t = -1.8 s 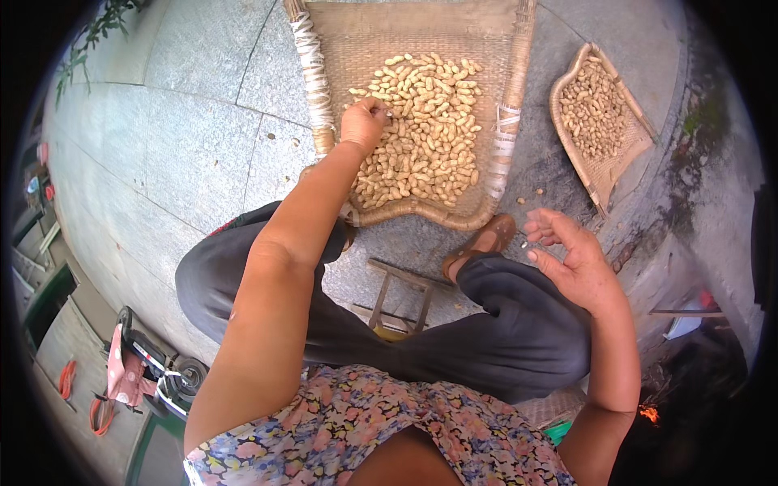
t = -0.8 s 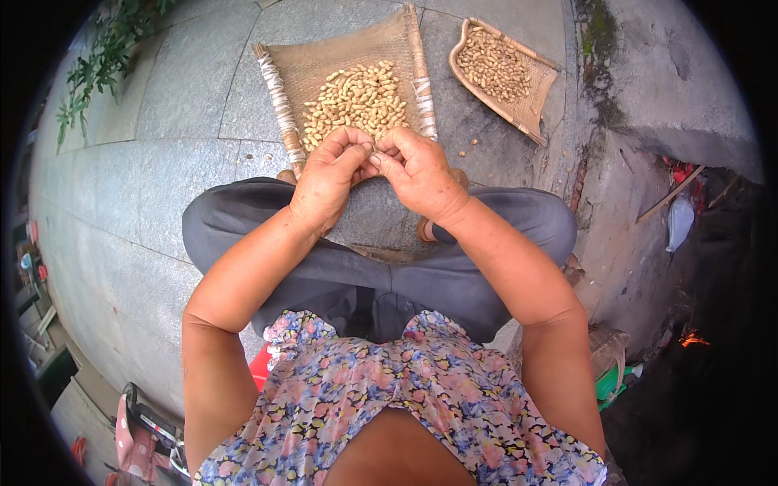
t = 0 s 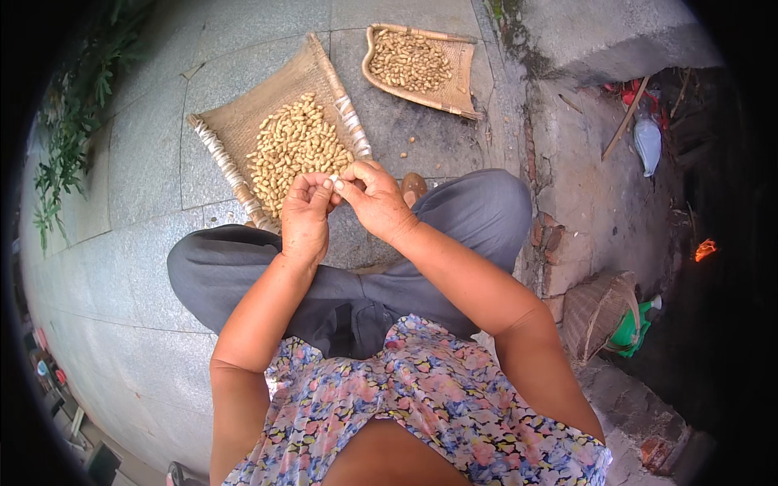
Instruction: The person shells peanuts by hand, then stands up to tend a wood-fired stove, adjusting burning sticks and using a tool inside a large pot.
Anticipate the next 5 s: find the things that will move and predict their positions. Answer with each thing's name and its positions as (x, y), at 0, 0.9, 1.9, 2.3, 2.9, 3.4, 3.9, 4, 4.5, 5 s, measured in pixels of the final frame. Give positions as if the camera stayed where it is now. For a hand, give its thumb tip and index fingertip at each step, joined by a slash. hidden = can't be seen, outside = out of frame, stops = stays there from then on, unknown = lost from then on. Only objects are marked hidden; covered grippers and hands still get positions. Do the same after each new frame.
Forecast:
peanut in shell: (334, 181) (420, 156) (400, 173) (416, 167) (402, 180) hidden hidden hidden hidden hidden
left hand: (329, 182)/(330, 180) (416, 167)/(424, 168) (401, 179)/(408, 179) (401, 185)/(407, 182) (395, 176)/(400, 179) (375, 194)/(380, 185) (326, 180)/(330, 176) (320, 179)/(323, 176) (318, 200)/(321, 200) (283, 187)/(286, 183)
right hand: (341, 180)/(349, 184) (426, 164)/(424, 157) (407, 174)/(406, 166) (420, 169)/(419, 161) (411, 186)/(411, 175) (641, 393)/(584, 398) (362, 154)/(371, 148) (346, 163)/(354, 155) (350, 175)/(359, 170) (511, 223)/(519, 219)

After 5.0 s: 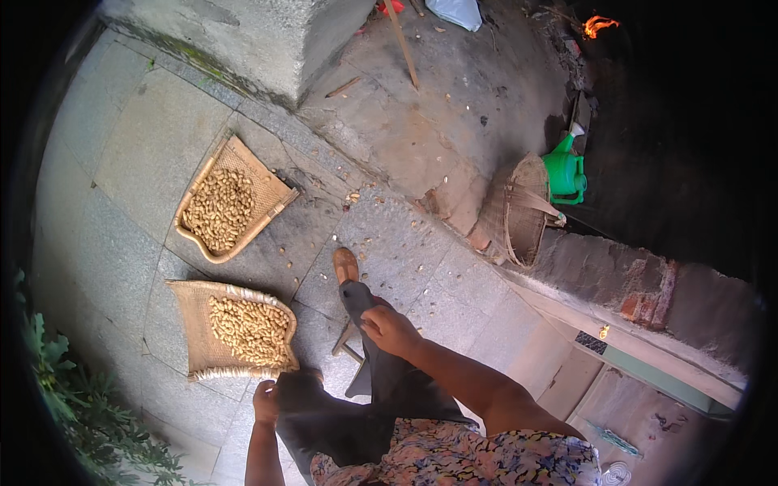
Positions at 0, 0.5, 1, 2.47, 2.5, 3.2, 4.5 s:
left hand: (277, 388)/(274, 383) (275, 343)/(271, 334) (258, 304)/(253, 301) (537, 44)/(507, 36) (557, 39)/(529, 30) outside outside
right hand: (365, 329)/(368, 319) (471, 336)/(475, 336) (453, 361)/(454, 367) unknown

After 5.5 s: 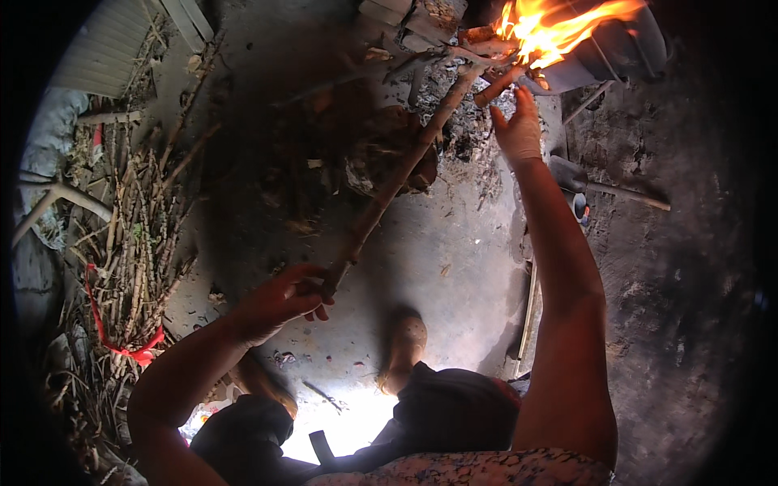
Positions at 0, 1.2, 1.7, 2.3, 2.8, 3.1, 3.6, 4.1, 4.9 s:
long thick wooden branch: (400, 175) (400, 177) (388, 199) (401, 180) (408, 164) (408, 151) (410, 153) (406, 157) (407, 150)
curved forked gray branch: (377, 69) (377, 69) (377, 69) (381, 51) (418, 43) (417, 47) (418, 50) (410, 61) (410, 61)
left hand: (322, 303)/(328, 275) (343, 307)/(347, 297) (340, 309)/(345, 298) (345, 307)/(349, 296) (350, 293)/(354, 283) (354, 270)/(359, 260) (363, 258)/(367, 250) (361, 262)/(369, 251) (358, 272)/(364, 262)
right hand: (492, 107)/(515, 86) (471, 57)/(458, 42) (386, 116)/(385, 96) (335, 75)/(309, 65) (399, 64)/(372, 48) (396, 70)/(368, 50) (412, 69)/(378, 48) (400, 80)/(379, 50) (464, 87)/(468, 98)

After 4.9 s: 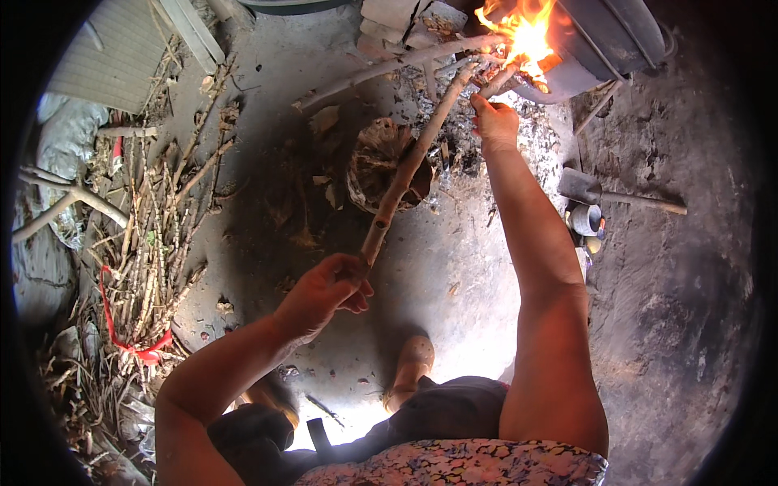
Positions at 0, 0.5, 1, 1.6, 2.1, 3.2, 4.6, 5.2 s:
left hand: (357, 281)/(364, 272) (359, 283)/(365, 273) (356, 287)/(363, 274) (344, 284)/(352, 275) (339, 297)/(343, 291) (333, 303)/(337, 297) (332, 317)/(336, 312) (331, 328)/(334, 323)
right hand: (470, 98)/(476, 108) (473, 67)/(488, 65) (476, 64)/(484, 79) (497, 165)/(498, 174) (444, 155)/(447, 151) (451, 154)/(449, 153) (468, 166)/(463, 159) (507, 205)/(508, 205)

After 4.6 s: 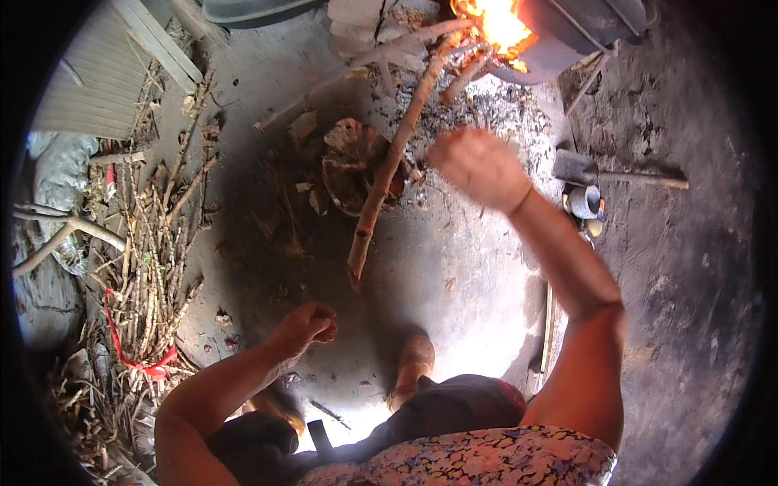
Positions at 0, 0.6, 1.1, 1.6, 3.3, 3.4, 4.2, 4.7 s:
long thick wooden branch: (396, 149) (396, 149) (400, 148) (394, 159) (382, 186) stops
metal-handled knife: hidden hidden (507, 174) (508, 181) (461, 216) (461, 216) (461, 216) (493, 261)
left hand: (326, 321)/(331, 316) (327, 332)/(331, 327) (330, 326)/(333, 323) (329, 324)/(331, 321) (305, 337)/(309, 333) (292, 328)/(296, 325) stops
right hand: (447, 158)/(440, 151) (504, 194)/(505, 195) (515, 161)/(521, 167) (499, 207)/(504, 214) (491, 263)/(503, 261) (509, 270)/(515, 271) (515, 337)/(532, 330) (490, 278)/(503, 271)

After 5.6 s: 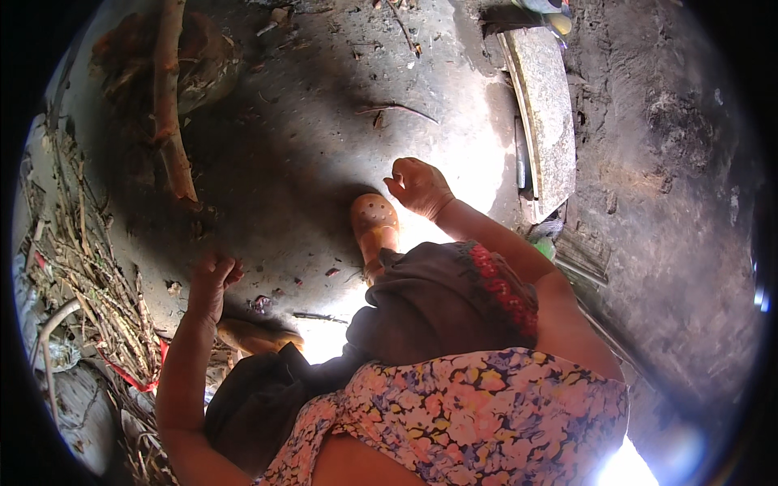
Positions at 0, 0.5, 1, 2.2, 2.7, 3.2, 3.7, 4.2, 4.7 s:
thin dark twig: (400, 24) (400, 24) (400, 24) (400, 24) (399, 24) (371, 13) hidden hidden hidden
left hand: (230, 260)/(229, 261) (242, 262)/(243, 249) (239, 267)/(240, 259) (241, 259)/(243, 252) (237, 266)/(240, 264) (238, 263)/(239, 256) (241, 263)/(243, 256) (239, 265)/(241, 258) (243, 268)/(246, 262)
right hand: (388, 183)/(397, 181) (373, 109)/(364, 89) outside unknown

